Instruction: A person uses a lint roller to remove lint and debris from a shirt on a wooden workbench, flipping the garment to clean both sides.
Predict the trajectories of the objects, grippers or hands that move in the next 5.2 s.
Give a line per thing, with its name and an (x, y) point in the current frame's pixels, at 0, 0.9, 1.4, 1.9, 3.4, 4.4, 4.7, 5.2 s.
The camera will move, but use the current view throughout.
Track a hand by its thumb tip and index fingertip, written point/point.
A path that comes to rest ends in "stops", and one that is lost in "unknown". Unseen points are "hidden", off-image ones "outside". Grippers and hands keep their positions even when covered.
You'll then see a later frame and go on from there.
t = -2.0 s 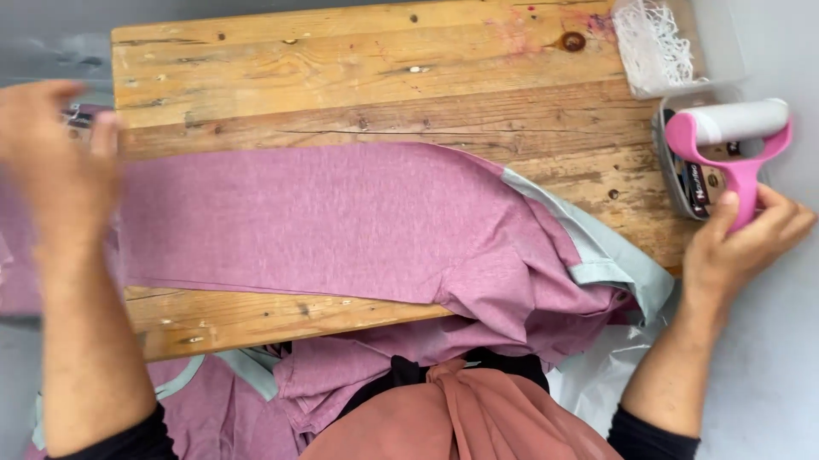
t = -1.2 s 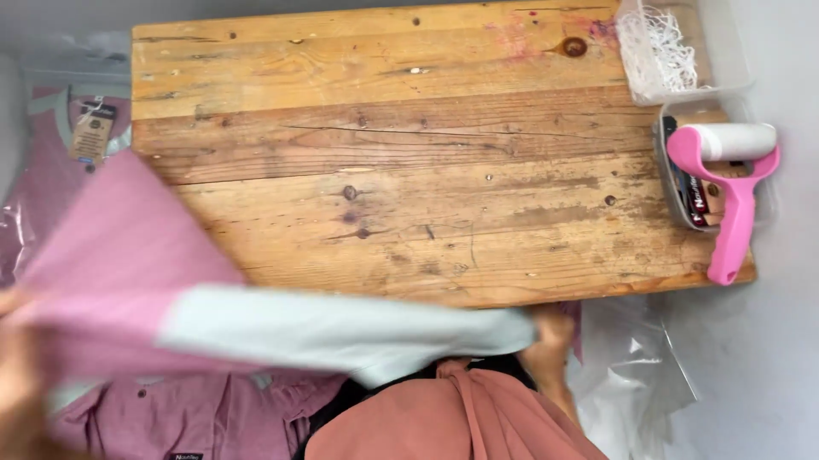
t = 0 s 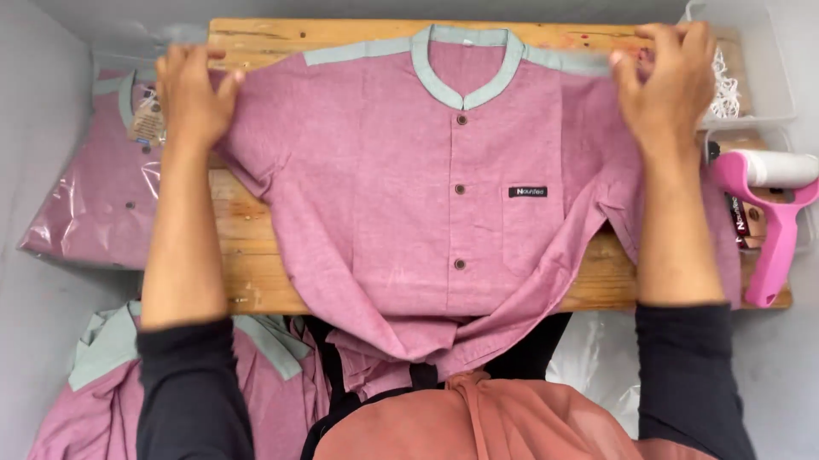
pink button shirt with grey collar: (448, 198) (452, 203) (445, 216) (448, 215) (430, 210) (426, 215) (433, 204) (434, 206)
pink lint roller: (774, 207) (774, 207) (774, 207) (774, 207) (422, 146) (339, 69) (414, 75) (355, 65)
left hand: (231, 72)/(221, 58) (328, 335)/(316, 323) (265, 333)/(243, 326) (365, 169)/(365, 133) (278, 57)/(272, 76) (297, 60)/(275, 73) (295, 61)/(272, 73) (290, 62)/(270, 75)
right hand: (626, 55)/(647, 37) (574, 333)/(589, 331) (655, 341)/(657, 333) (539, 176)/(551, 133) (453, 166)/(453, 138) (360, 93)/(356, 66) (450, 84)/(426, 61) (388, 64)/(373, 51)

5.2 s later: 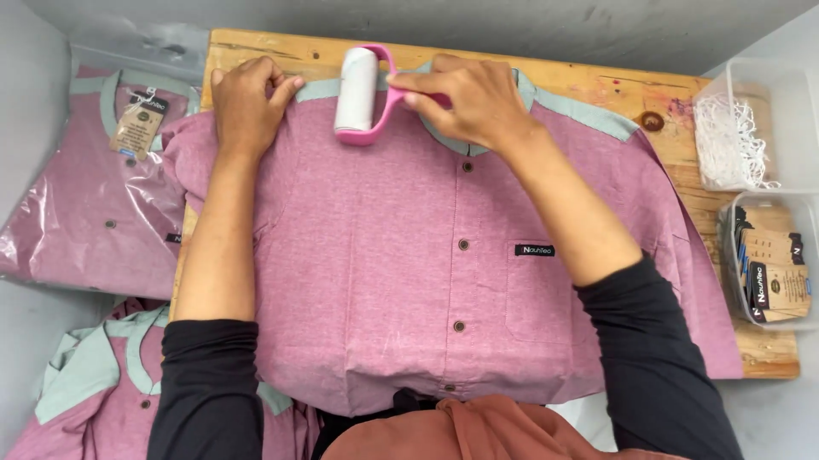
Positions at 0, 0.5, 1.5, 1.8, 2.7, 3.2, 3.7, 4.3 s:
pink lint roller: (380, 96) (622, 130) (624, 243) (600, 156) (607, 138) (627, 331) (534, 147) (550, 326)
right hand: (417, 98)/(401, 81) (648, 135)/(640, 112) (651, 283)/(645, 229) (613, 187)/(604, 159) (607, 174)/(617, 135) (636, 385)/(636, 328) (538, 184)/(547, 143) (560, 375)/(561, 321)

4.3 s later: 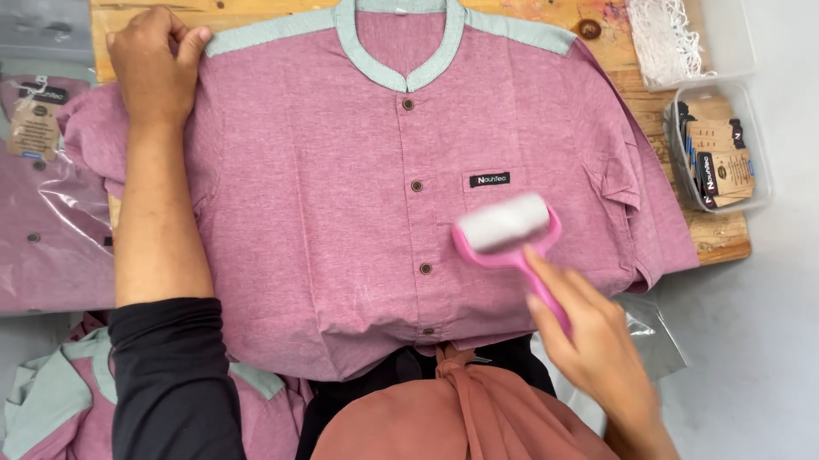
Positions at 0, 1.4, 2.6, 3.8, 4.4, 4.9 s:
pink button shirt with grey collar: (407, 189) (407, 188) (397, 178) (417, 174) (415, 174) (410, 180)
pink lint roller: (514, 245) (575, 203) (439, 238) (226, 243) (420, 251) (301, 259)
left hand: (210, 30)/(183, 45) (205, 36)/(183, 44) (161, 77)/(114, 53) (194, 350)/(213, 367) (202, 337)/(214, 366) (194, 343)/(181, 365)
right hand: (535, 296)/(529, 244) (591, 259)/(593, 208) (487, 278)/(450, 234) (282, 252)/(245, 245) (476, 257)/(427, 242) (361, 267)/(315, 253)

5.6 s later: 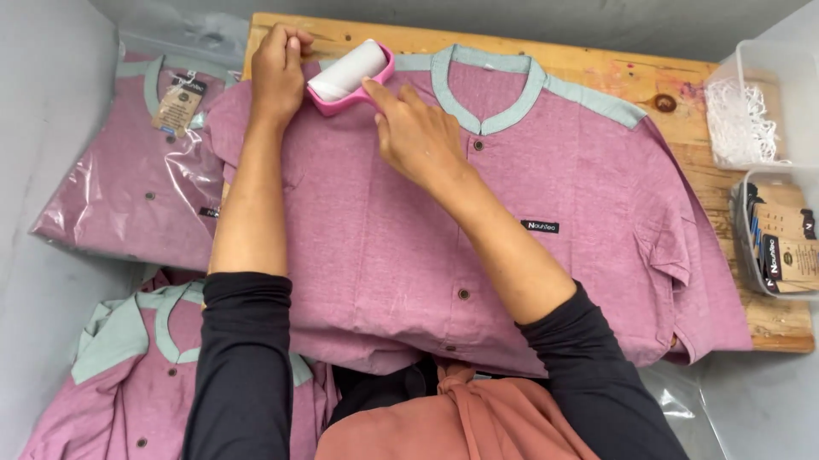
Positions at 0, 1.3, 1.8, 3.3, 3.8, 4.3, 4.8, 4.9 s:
pink button shirt with grey collar: (448, 227) (453, 216) (454, 212) (442, 218) (452, 214) (464, 207) (452, 211) (449, 211)
pink lint roller: (358, 84) (617, 339) (581, 75) (558, 269) (625, 267) (326, 242) (686, 269) (770, 256)
left hand: (294, 41)/(308, 41) (337, 66)/(322, 52) (334, 65)/(321, 51) (333, 60)/(317, 50) (327, 58)/(321, 58) (289, 26)/(307, 40) (310, 43)/(310, 54) (317, 49)/(312, 54)
right hand: (383, 122)/(370, 85) (648, 390)/(640, 332) (593, 109)/(595, 79) (615, 281)/(595, 264) (670, 297)/(642, 264) (364, 246)/(336, 234) (703, 310)/(728, 281) (763, 295)/(792, 284)

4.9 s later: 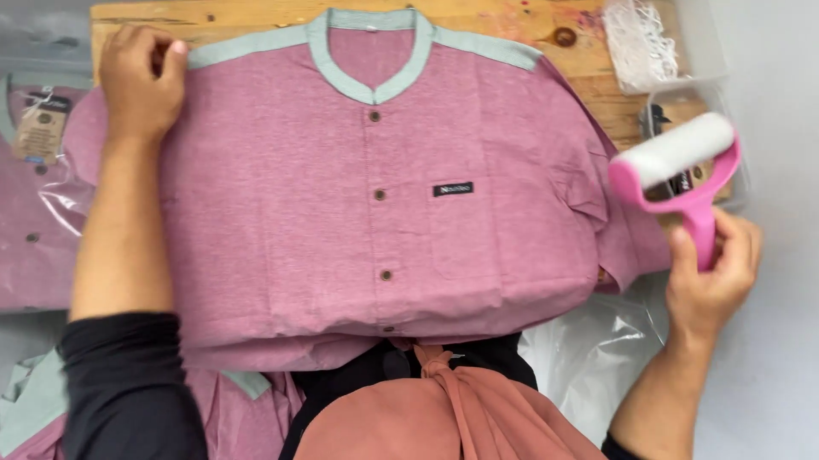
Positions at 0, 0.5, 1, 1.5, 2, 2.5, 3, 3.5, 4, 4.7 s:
pink button shirt with grey collar: (375, 195) (380, 195) (387, 207) (387, 164) (385, 169) (388, 169) (393, 168) (395, 164) (393, 168) (388, 165)
pink lint roller: (683, 185) (711, 168) (711, 168) (711, 168) (711, 168) (711, 168) (632, 161) (404, 24) (503, 245) (493, 162)
left hand: (174, 43)/(172, 50) (81, 360)/(77, 360) (144, 380)/(144, 370) (105, 31)/(105, 17) (162, 54)/(144, 43) (132, 41)/(123, 27) (144, 50)/(141, 29) (157, 54)/(149, 34) stops
right hand: (675, 227)/(700, 212) (647, 278)/(652, 272) (630, 288)/(631, 297) outside/(616, 10) (552, 18)/outside (722, 206)/(755, 193) (627, 214)/(654, 181) (409, 60)/(410, 28) (514, 296)/(509, 243) (504, 220)/(500, 166)

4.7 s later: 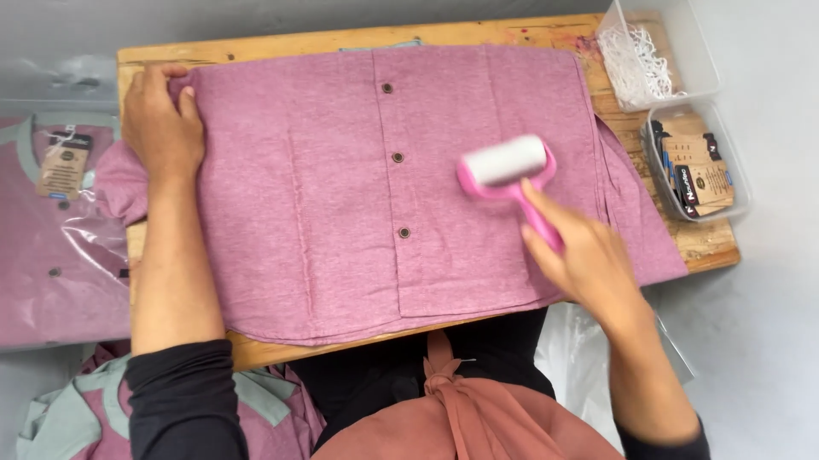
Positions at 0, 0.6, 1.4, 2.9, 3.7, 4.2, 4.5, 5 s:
pink lint roller: (514, 183) (507, 64) (552, 119) (494, 205) (592, 216) (451, 180) (597, 191) (428, 67)
right hand: (530, 236)/(523, 186) (512, 102)/(515, 71) (559, 153)/(560, 120) (516, 256)/(504, 208) (637, 229)/(606, 209) (494, 194)/(473, 178) (640, 205)/(611, 183) (459, 81)/(441, 63)

